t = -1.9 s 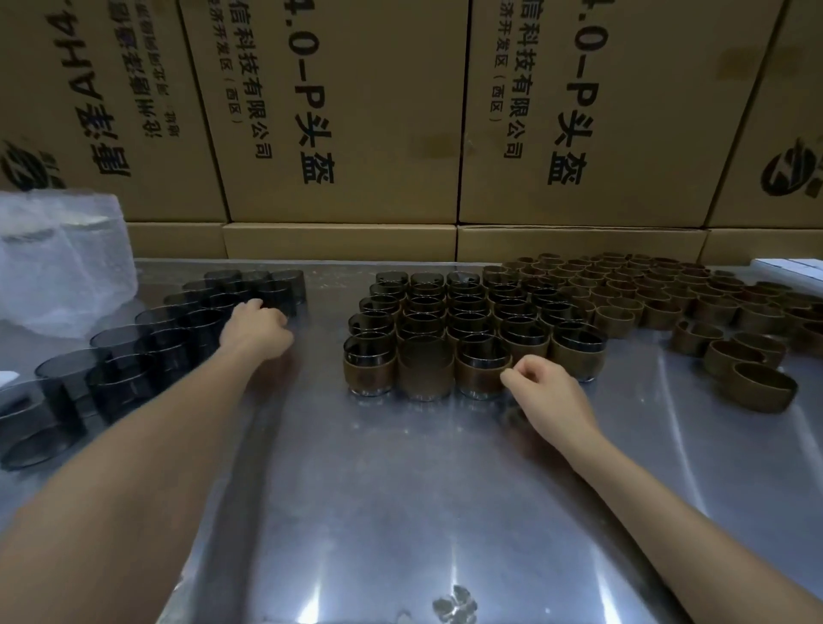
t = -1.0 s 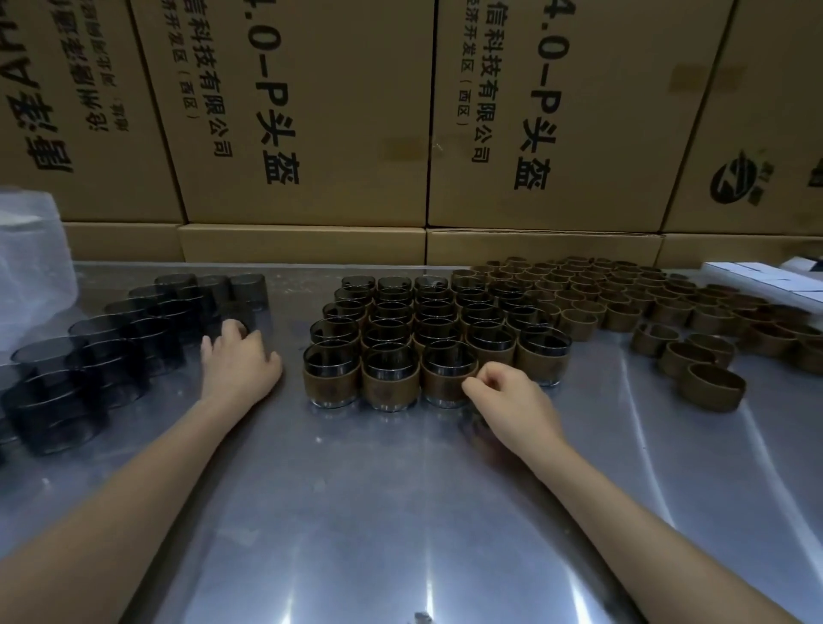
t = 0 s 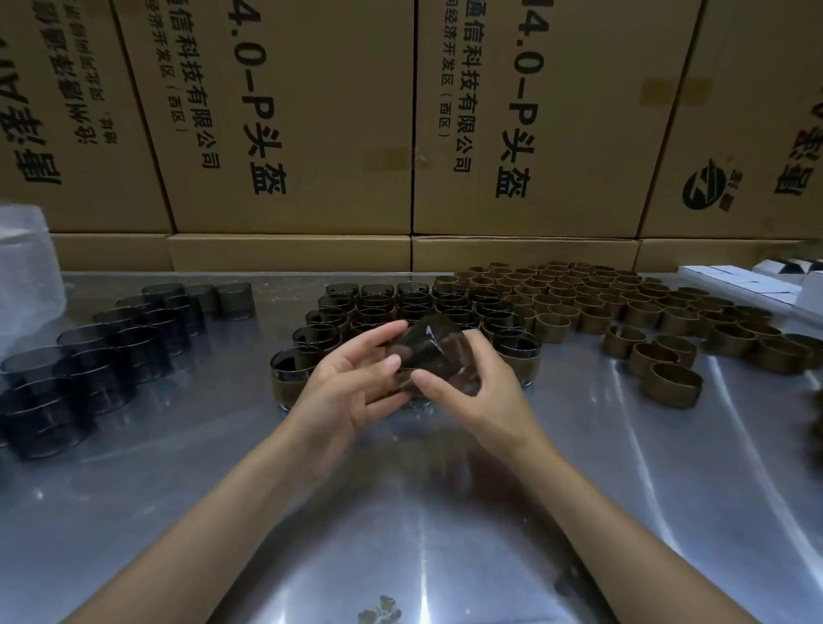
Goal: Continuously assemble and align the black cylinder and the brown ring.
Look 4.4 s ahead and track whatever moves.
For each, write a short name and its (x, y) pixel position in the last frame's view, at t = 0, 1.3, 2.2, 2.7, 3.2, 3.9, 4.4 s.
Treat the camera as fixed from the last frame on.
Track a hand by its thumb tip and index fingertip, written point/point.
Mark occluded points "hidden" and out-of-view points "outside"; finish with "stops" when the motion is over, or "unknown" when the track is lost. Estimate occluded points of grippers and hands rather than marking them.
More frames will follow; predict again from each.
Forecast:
smoky black glass cylinder: (433, 352) (455, 424) (453, 434) stops
brown ring sleeve: (673, 383) (657, 383) (464, 387) (448, 386) (451, 390) (449, 391) (449, 401)
left hand: (400, 362)/(408, 323) (442, 443)/(436, 406) (421, 382)/(447, 386) (433, 378)/(430, 396) (445, 387)/(460, 365) (429, 375)/(456, 383) (430, 377)/(457, 383)
right hand: (417, 375)/(429, 348) (591, 382)/(626, 376) (461, 334)/(447, 341) (423, 364)/(435, 371) (433, 361)/(433, 368) (456, 342)/(440, 385) (460, 353)/(455, 380)

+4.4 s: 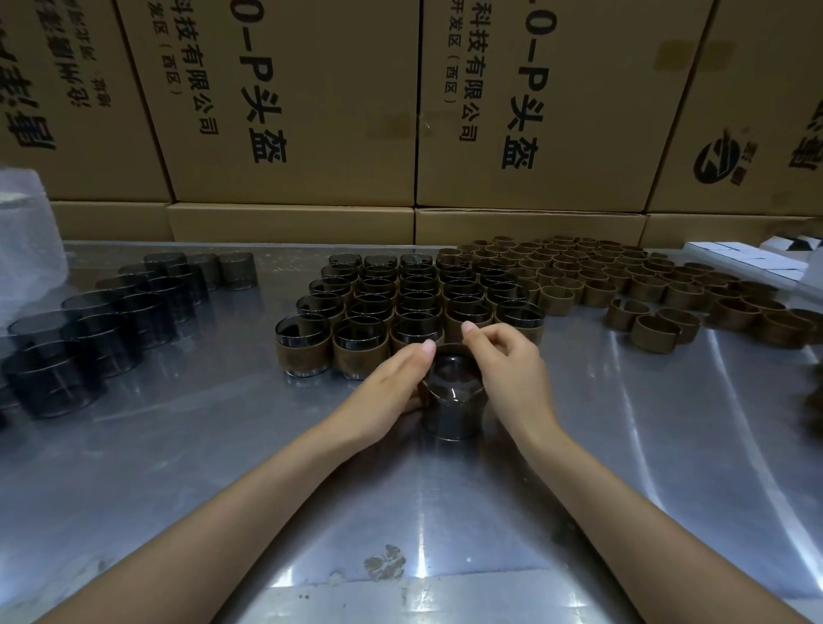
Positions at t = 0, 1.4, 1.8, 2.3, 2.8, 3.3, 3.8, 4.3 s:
smoky black glass cylinder: (453, 399) (441, 370) (445, 347) (466, 349) (468, 346) (469, 347) (479, 347) (479, 347)
brown ring sleeve: (453, 367) (438, 334) (442, 344) (463, 358) (464, 354) (466, 357) (481, 357) (481, 357)
smoky black glass cylinder: (51, 378) (51, 378) (51, 378) (51, 378) (51, 378) (51, 378) (65, 378) (347, 412)
left hand: (435, 344)/(461, 350) (405, 297)/(436, 341) (400, 302)/(420, 316) (378, 364)/(351, 305) (382, 358)/(357, 300) (311, 333)/(275, 302) (146, 383)/(94, 352) (389, 387)/(357, 410)
right hand: (465, 320)/(459, 348) (485, 313)/(417, 334) (462, 331)/(458, 329) (476, 348)/(466, 340) (439, 357)/(463, 307) (451, 354)/(486, 306) (470, 364)/(500, 324) (432, 378)/(452, 368)

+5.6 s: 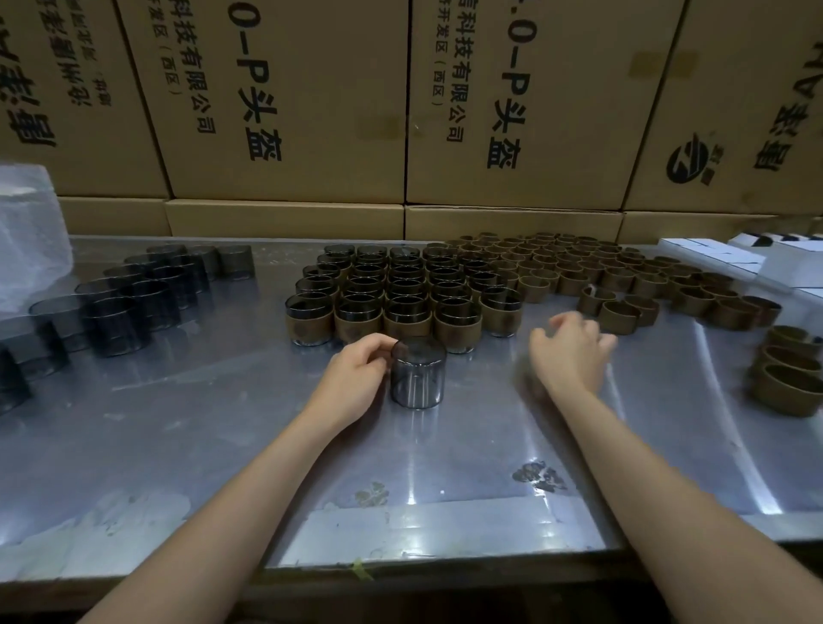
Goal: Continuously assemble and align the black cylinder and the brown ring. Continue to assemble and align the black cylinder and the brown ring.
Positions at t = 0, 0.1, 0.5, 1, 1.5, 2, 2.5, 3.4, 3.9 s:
smoky black glass cylinder: (418, 373) (418, 374) (417, 373) (418, 377) (415, 382) (430, 371) (429, 373) (432, 365) (432, 362)
brown ring sleeve: (619, 316) (619, 316) (616, 313) (530, 298) (433, 348) (433, 338) (430, 345) (433, 346) (432, 359)
left hand: (379, 361)/(407, 351) (379, 360)/(405, 352) (378, 361)/(406, 356) (379, 358)/(406, 357) (401, 318)/(427, 319) (425, 331)/(430, 324) (415, 330)/(430, 344) (414, 331)/(436, 327) (412, 336)/(430, 328)
right hand: (545, 326)/(555, 320) (567, 330)/(586, 320) (603, 334)/(620, 323) (489, 321)/(509, 310) (448, 324)/(441, 373) (449, 324)/(445, 330) (448, 323)/(450, 346) (453, 329)/(437, 328) (448, 335)/(439, 327)

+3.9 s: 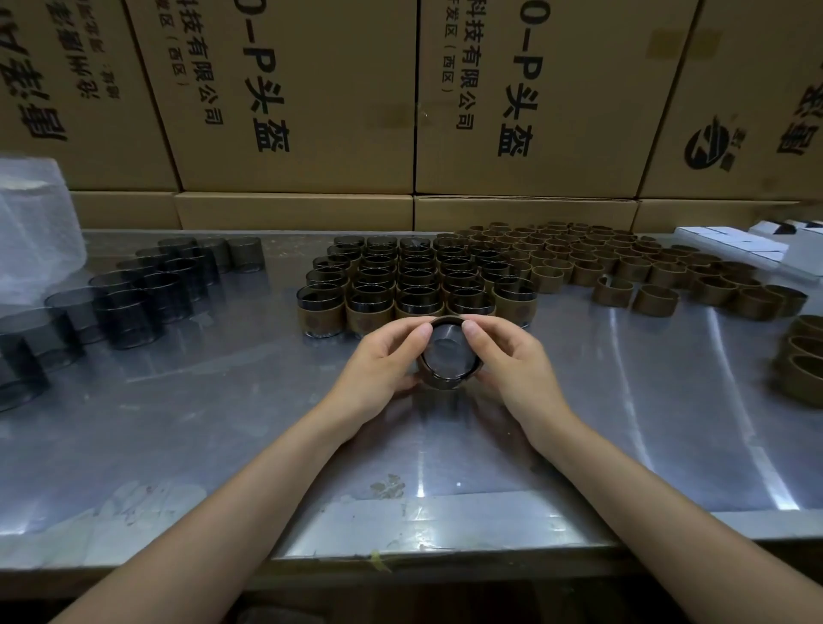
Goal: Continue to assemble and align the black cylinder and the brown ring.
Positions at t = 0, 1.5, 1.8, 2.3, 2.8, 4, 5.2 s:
smoky black glass cylinder: (447, 352) (449, 366) (529, 326) (517, 321) (513, 313) (520, 315) (520, 315)
brown ring sleeve: (447, 350) (447, 356) (523, 331) (514, 329) (511, 321) (519, 326) (519, 326)
smoky black glass cylinder: (129, 318) (129, 318) (129, 318) (129, 318) (129, 318) (126, 316) (423, 345)
left hand: (427, 326)/(444, 319) (404, 289)/(453, 335) (369, 310)/(360, 296) (380, 337)/(359, 281) (382, 334)/(363, 285) (211, 334)/(160, 331) (435, 341)/(440, 317)
right hand: (463, 326)/(453, 318) (455, 353)/(454, 347) (518, 324)/(524, 318) (478, 332)/(529, 278) (481, 323)/(530, 282) (517, 327)/(557, 302) (502, 310)/(522, 290)

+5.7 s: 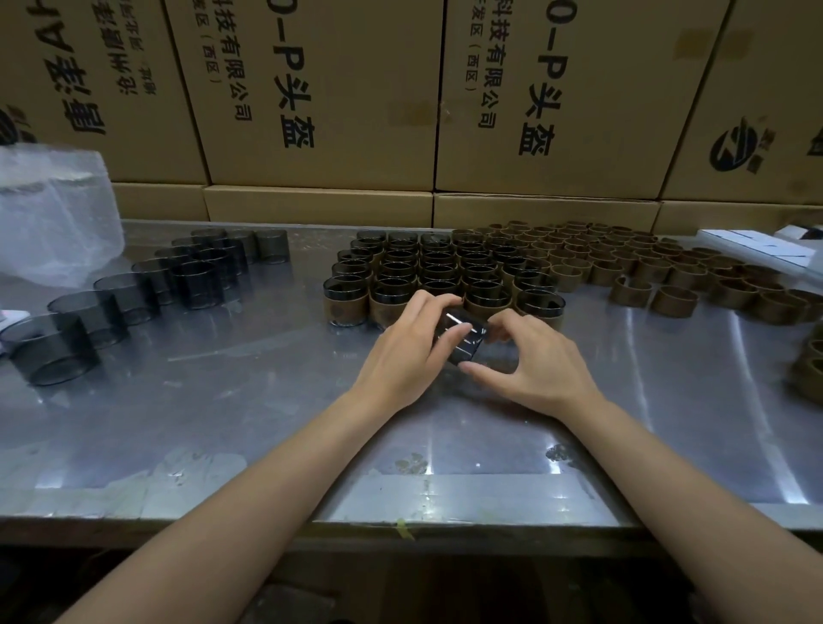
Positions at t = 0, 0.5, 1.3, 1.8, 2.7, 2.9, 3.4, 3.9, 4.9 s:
smoky black glass cylinder: (460, 336) (475, 359) (477, 355) (477, 355) (477, 355) (477, 355) (477, 355) (470, 354) (459, 345)
brown ring sleeve: (630, 292) (630, 292) (631, 287) (622, 286) (607, 276) (591, 259) (478, 320) (479, 313) (468, 311)
left hand: (463, 322)/(458, 297) (460, 319)/(451, 359) (425, 294)/(450, 340) (420, 294)/(452, 344) (422, 294)/(454, 346) (420, 292)/(453, 344) (435, 290)/(463, 307) (468, 320)/(479, 322) (448, 310)/(467, 313)
right hand: (458, 361)/(482, 330) (465, 348)/(482, 327) (609, 314)/(640, 280) (621, 314)/(638, 298) (608, 288)/(610, 287) (604, 263)/(598, 276) (473, 334)/(482, 292) (474, 327)/(466, 297) (483, 329)/(465, 313)

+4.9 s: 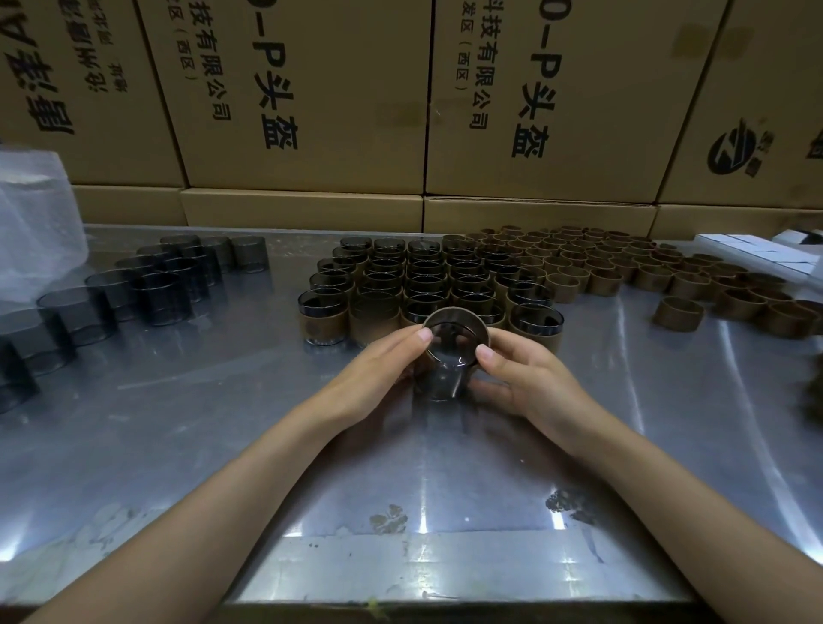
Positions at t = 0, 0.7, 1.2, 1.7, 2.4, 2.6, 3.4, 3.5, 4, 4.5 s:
brown ring sleeve: (540, 338) (540, 338) (540, 338) (540, 338) (529, 343) (523, 340) (533, 329) stops
smoky black glass cylinder: (446, 369) (454, 361) (464, 390) (441, 383) (335, 337) (323, 330) (328, 326) (329, 327) (318, 337) (318, 337)
brown ring sleeve: (455, 333) (455, 341) (464, 353) (439, 384) (340, 348) (330, 340) (334, 337) (334, 337) (319, 348) (319, 348)
left hand: (433, 331)/(455, 333) (432, 337)/(451, 347) (442, 358)/(472, 370) (436, 316)/(429, 371) (357, 349)/(337, 349) (340, 343)/(321, 344) (349, 333)/(332, 314) (350, 332)/(332, 313) (237, 301)/(253, 297) (215, 320)/(199, 330)
right hand: (473, 352)/(453, 332) (481, 365)/(445, 353) (504, 405)/(439, 370) (458, 373)/(453, 360) (542, 315)/(550, 307) (523, 332)/(539, 300) (492, 357)/(471, 337) (492, 360)/(470, 334) (495, 358)/(475, 339) (493, 358)/(478, 349)

